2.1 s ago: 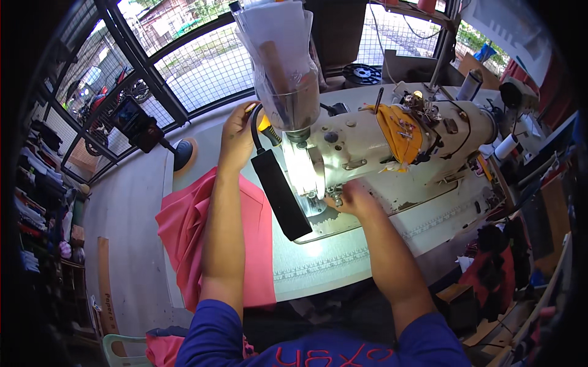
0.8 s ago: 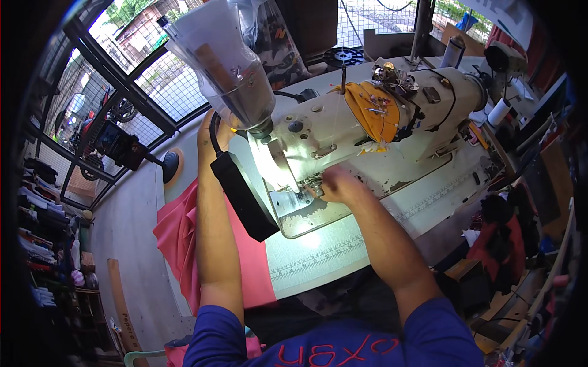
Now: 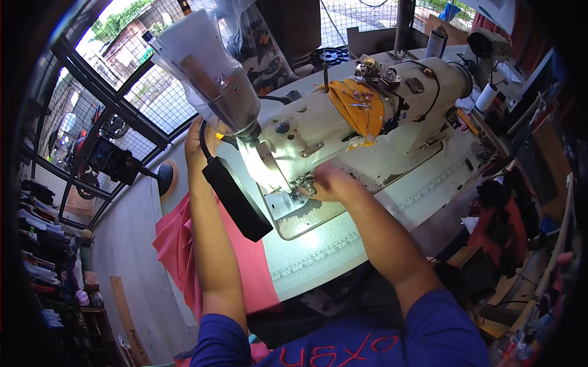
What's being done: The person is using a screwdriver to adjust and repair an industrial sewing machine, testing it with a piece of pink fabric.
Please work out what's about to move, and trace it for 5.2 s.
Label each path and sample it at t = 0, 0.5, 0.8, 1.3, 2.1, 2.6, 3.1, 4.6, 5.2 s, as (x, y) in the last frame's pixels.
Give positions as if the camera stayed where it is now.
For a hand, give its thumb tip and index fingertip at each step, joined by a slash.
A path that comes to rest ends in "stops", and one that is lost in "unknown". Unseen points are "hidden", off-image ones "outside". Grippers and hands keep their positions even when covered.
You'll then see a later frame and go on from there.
yellow and black screwdriver: (223, 138) (214, 141) (216, 140) (218, 141) (217, 141) (215, 142) (216, 143) (210, 174) (215, 177)
left hand: (211, 126)/(211, 117) (205, 127)/(205, 120) (207, 126)/(206, 120) (209, 130)/(210, 122) (209, 129)/(215, 129) (206, 129)/(209, 132) (209, 129)/(210, 130) (194, 169)/(209, 167) (200, 166)/(214, 164)
right hand: (306, 184)/(305, 183) (302, 185)/(304, 185) (301, 185)/(302, 184) (302, 189)/(303, 187) (302, 189)/(302, 185) (301, 189)/(301, 184) (299, 183)/(299, 181) (362, 192)/(362, 187) (358, 203)/(359, 199)

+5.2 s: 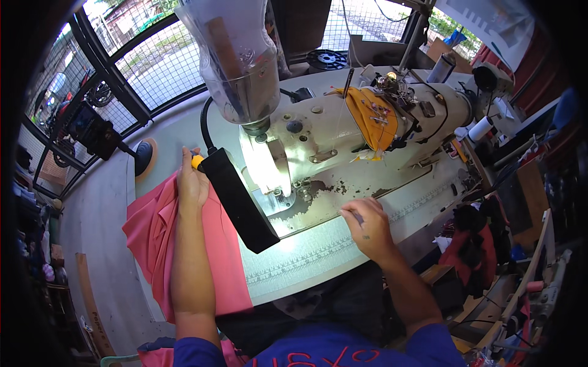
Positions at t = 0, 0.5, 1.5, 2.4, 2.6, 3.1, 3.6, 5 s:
left hand: (184, 149)/(198, 149) (184, 146)/(199, 149) (170, 144)/(182, 140) (203, 113)/(214, 108) (216, 121)/(228, 114) (198, 110)/(216, 103) (207, 112)/(223, 109) (223, 114)/(238, 100)
right hand: (345, 212)/(348, 209) (321, 203)/(323, 198) (299, 182)/(302, 182) (294, 183)/(289, 183) (293, 182)/(292, 182) (287, 174)/(285, 181) (286, 179)/(279, 179) (284, 177)/(280, 176)

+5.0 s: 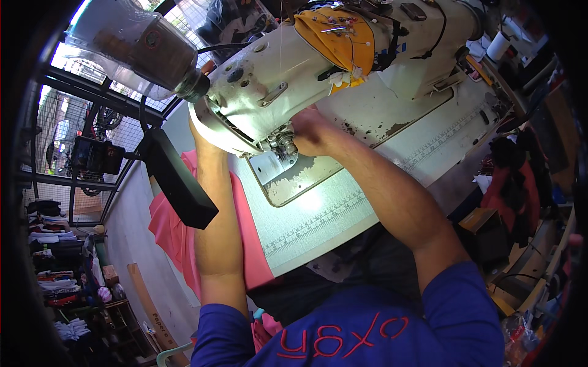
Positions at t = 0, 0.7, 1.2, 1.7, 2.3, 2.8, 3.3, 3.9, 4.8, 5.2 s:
left hand: (199, 93)/(212, 74) (201, 89)/(209, 72) (202, 78)/(211, 69) (200, 84)/(210, 71) (205, 80)/(211, 67) (203, 82)/(213, 69) (199, 84)/(208, 72) (203, 76)/(215, 66) (203, 79)/(214, 64) (212, 76)/(220, 64)

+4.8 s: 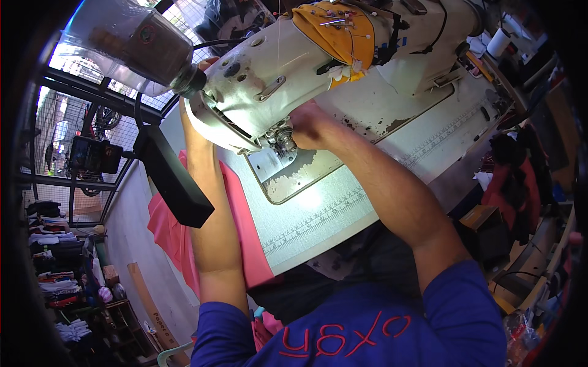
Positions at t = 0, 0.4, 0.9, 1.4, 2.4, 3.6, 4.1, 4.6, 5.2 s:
yellow and black screwdriver: hidden hidden hidden hidden hidden hidden hidden (117, 218) (352, 205)
left hand: (199, 77)/(210, 63) (208, 74)/(216, 62) (202, 78)/(211, 60) (194, 82)/(205, 66) (203, 79)/(211, 68) (202, 80)/(207, 69) (200, 80)/(202, 67) (74, 228)/(82, 191) (428, 217)/(428, 202)
right hand: (280, 130)/(275, 129) (282, 132)/(278, 131) (282, 136)/(279, 139) (280, 135)/(277, 137) (282, 137)/(280, 141) (286, 133)/(282, 138) (286, 130)/(286, 136) (284, 117)/(285, 111) (427, 211)/(410, 188)

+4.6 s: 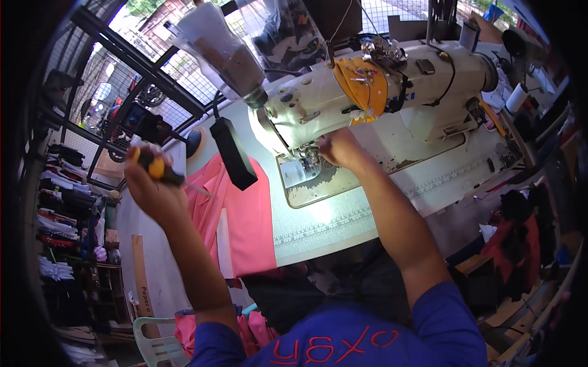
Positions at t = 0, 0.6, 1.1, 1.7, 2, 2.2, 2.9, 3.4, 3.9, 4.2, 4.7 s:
yellow and black screwdriver: (167, 173) (355, 217) (391, 168) (377, 153) (374, 150) (377, 145) (399, 197) (318, 246) (317, 241) (321, 240) (370, 228)
left hand: (129, 165)/(142, 143) (415, 241)/(416, 226) (403, 186)/(383, 163) (392, 169)/(369, 150) (390, 163)/(367, 148) (391, 162)/(368, 150) (411, 213)/(385, 195) (335, 255)/(312, 243) (333, 249)/(309, 241) (333, 251)/(310, 243) (380, 244)/(360, 223)
right hand: (320, 139)/(322, 134) (413, 233)/(404, 213) (414, 169)/(405, 157) (393, 147)/(388, 141) (388, 142)/(383, 136) (391, 141)/(385, 136) (475, 90)/(472, 83) (481, 59)/(477, 45) (488, 67)/(485, 52) (487, 58)/(483, 49) (393, 243)/(392, 197)

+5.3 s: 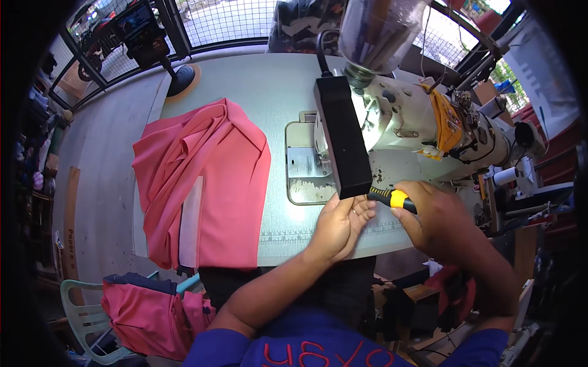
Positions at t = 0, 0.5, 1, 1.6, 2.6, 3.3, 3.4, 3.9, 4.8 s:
yellow and black screwdriver: (381, 195) (399, 182) (358, 174) (360, 174) (361, 178) (396, 189) (386, 187) (373, 183) (366, 179)
left hand: (347, 188)/(361, 187) (350, 170)/(358, 169) (349, 171)/(358, 170) (349, 177)/(354, 172) (343, 171)/(354, 176) (347, 174)/(355, 176) (344, 172)/(357, 178) (359, 216)/(358, 213) (366, 221)/(362, 220)
right hand: (401, 215)/(406, 190) (400, 190)/(395, 169) (404, 189)/(393, 166) (392, 191)/(395, 175) (387, 194)/(404, 178) (389, 201)/(395, 177) (390, 202)/(394, 177) (382, 198)/(391, 179) (370, 185)/(394, 178)

